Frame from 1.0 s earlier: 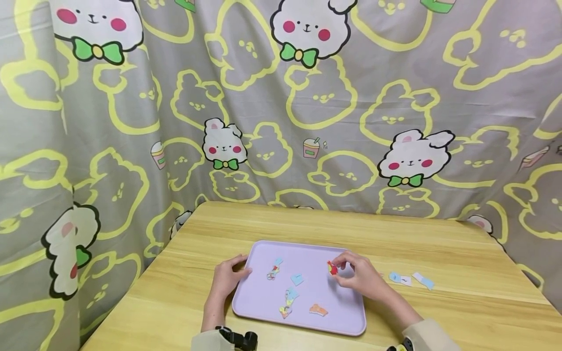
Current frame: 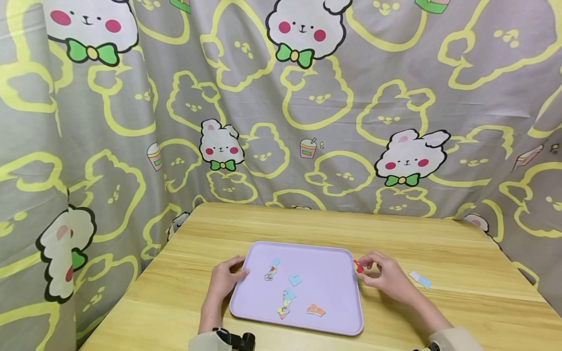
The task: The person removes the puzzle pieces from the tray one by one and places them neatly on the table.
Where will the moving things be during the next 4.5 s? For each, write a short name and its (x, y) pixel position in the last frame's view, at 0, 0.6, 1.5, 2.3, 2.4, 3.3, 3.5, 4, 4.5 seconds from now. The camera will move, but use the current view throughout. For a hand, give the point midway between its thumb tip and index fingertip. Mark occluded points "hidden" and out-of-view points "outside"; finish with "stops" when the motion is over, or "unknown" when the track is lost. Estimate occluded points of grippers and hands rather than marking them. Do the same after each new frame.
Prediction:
red puzzle piece: (359, 267) (386, 269) (429, 274) (444, 280) (444, 281) (442, 283) (442, 283) hidden hidden
right hand: (360, 273) (386, 274) (432, 280) (447, 285) (446, 287) (444, 291) (444, 289) (429, 283) (394, 284)

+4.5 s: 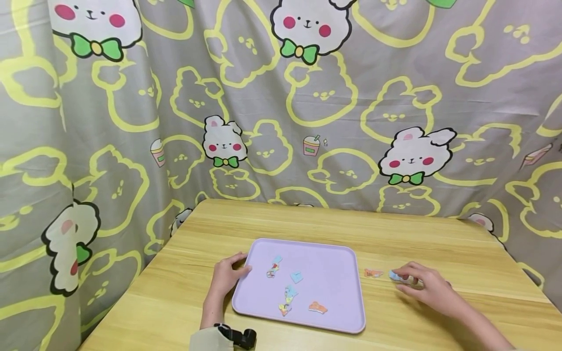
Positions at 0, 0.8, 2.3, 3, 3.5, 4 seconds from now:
orange puzzle piece: (318, 307) (318, 307) (317, 309) (317, 303) (318, 291) (326, 288)
right hand: (397, 283) (350, 288) (317, 315) (318, 308) (318, 299) (328, 296)

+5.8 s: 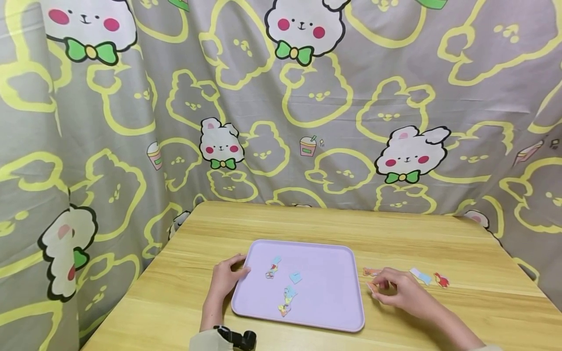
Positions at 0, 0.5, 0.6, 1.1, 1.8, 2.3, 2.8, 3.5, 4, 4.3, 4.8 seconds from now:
right hand: (375, 294) (376, 294) (375, 294) (377, 294) (376, 294) (359, 291) (333, 294) (299, 297) (287, 303) stops

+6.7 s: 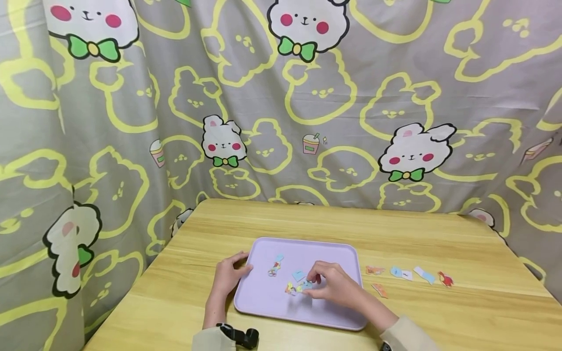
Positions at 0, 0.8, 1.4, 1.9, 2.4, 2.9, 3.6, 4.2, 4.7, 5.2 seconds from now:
long yellow and blue puzzle piece: (299, 288) (336, 282) (356, 283) (379, 285) (396, 287) (407, 289) stops
right hand: (307, 291) (344, 287) (365, 289) (386, 292) (406, 295) (417, 296) (416, 298) (415, 297) (406, 290) (367, 280)

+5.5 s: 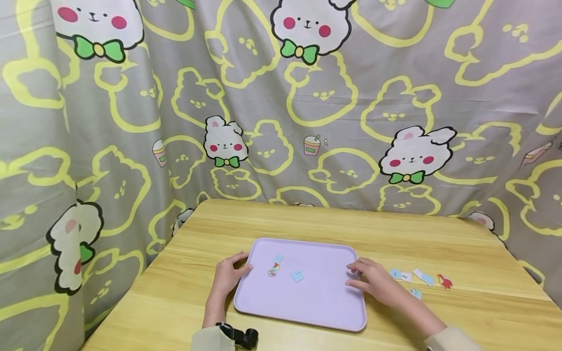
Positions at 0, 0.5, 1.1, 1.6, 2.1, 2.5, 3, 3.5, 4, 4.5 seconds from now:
small light blue puzzle piece: (298, 276) (298, 276) (298, 276) (297, 274) (299, 275) (298, 275) (300, 272) (300, 269) (309, 267) (320, 268)
right hand: (348, 277) (324, 277) (304, 282) (300, 280) (301, 280) (300, 280) (300, 276) (300, 274) (308, 272) (321, 273)

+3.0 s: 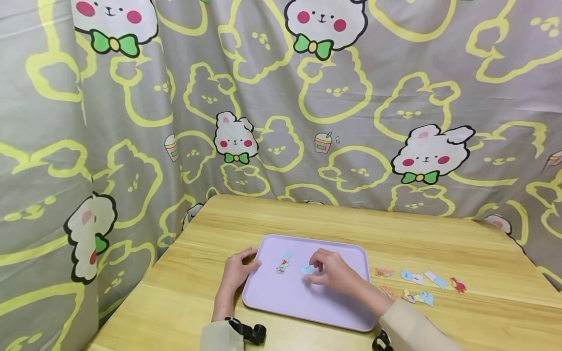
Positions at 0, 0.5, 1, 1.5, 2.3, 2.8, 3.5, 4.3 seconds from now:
small light blue puzzle piece: (308, 270) (309, 268) (318, 266) (329, 267) (355, 272) (372, 276) (401, 283) (430, 291)
right hand: (309, 275) (310, 273) (317, 271) (330, 272) (356, 277) (375, 282) (406, 290) (435, 299)

